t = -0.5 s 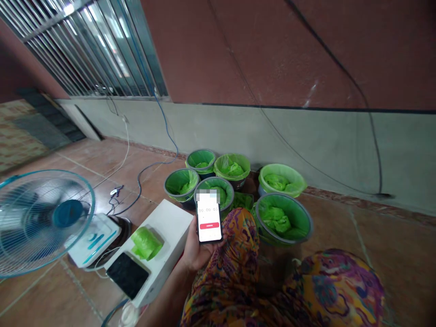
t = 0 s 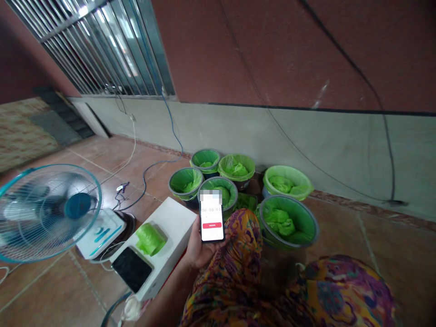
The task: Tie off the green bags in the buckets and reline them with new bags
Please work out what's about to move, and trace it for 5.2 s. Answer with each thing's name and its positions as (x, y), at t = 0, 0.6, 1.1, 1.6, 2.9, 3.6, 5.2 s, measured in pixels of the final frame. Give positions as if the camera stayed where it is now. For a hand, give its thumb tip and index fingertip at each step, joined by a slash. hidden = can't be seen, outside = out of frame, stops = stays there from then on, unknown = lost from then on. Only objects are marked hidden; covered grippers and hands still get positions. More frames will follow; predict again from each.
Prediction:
smartphone with lit screen: (212, 216) (197, 221) (191, 225) (190, 225) (190, 226) (189, 225) (183, 222)
left hand: (201, 217)/(221, 221) (187, 223)/(206, 224) (184, 227)/(203, 228) (182, 227)/(200, 227) (182, 228)/(202, 230) (182, 230)/(199, 230) (216, 229)/(214, 224)

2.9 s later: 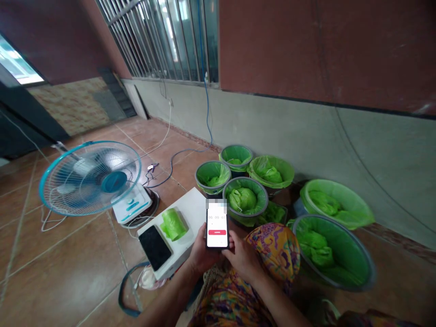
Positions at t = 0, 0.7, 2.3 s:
smartphone with lit screen: (217, 224) (215, 222) (210, 217)
left hand: (208, 223)/(230, 232) (207, 225)/(224, 230) (243, 235)/(241, 228)
right hand: (226, 252)/(223, 236) (226, 251)/(223, 234) (307, 265)/(295, 256)

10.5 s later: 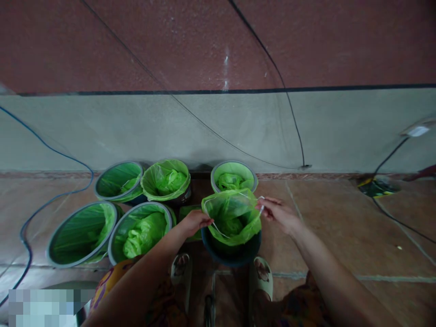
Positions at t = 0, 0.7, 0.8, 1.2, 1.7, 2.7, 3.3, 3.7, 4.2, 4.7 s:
filled green drawstring bag: (232, 218) (231, 219) (231, 219) (226, 223) (227, 229) (233, 232) (227, 232) (230, 232) (229, 236) (229, 232)
left hand: (214, 217)/(210, 217) (218, 226)/(219, 226) (218, 226)/(220, 226) (200, 208)/(205, 205) (226, 191)/(226, 189) (239, 219)/(242, 224) (232, 209)/(232, 218) (229, 216)/(234, 220) (230, 208)/(236, 210) (224, 211)/(230, 212)
right hand: (256, 202)/(255, 208) (217, 223)/(218, 224) (218, 223)/(219, 223) (238, 197)/(238, 199) (230, 203)/(225, 207) (235, 196)/(229, 200) (236, 216)/(231, 206) (239, 209)/(234, 210) (231, 215)/(229, 213) (241, 211)/(241, 213)

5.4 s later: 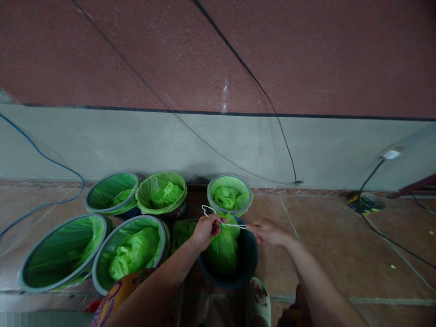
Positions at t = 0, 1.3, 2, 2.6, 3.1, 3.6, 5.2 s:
filled green drawstring bag: (224, 245) (225, 252) (226, 252) (229, 254) (229, 247) (228, 250) (195, 195)
left hand: (220, 217)/(216, 226) (232, 226)/(231, 228) (227, 228)/(232, 227) (230, 228)/(231, 221) (219, 241)/(221, 229) (231, 252)/(227, 233) (159, 190)/(158, 186)
right hand: (242, 225)/(255, 238) (231, 231)/(231, 234) (232, 228)/(228, 231) (232, 229)/(230, 235) unknown

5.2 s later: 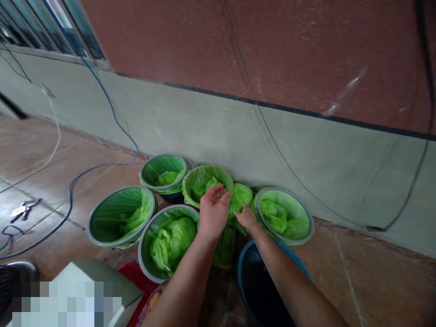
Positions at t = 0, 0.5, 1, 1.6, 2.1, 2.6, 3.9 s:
empty green plastic bag: (224, 247) (224, 247) (221, 248) (269, 233) (328, 302) outside outside
left hand: (230, 193)/(225, 186) (224, 186)/(221, 184) (218, 186)/(216, 185) (251, 226)/(241, 196) (286, 283)/(279, 277) outside outside
right hand: (234, 211)/(239, 205) (223, 219)/(225, 223) (222, 231)/(223, 235) (332, 239)/(317, 231) outside outside outside

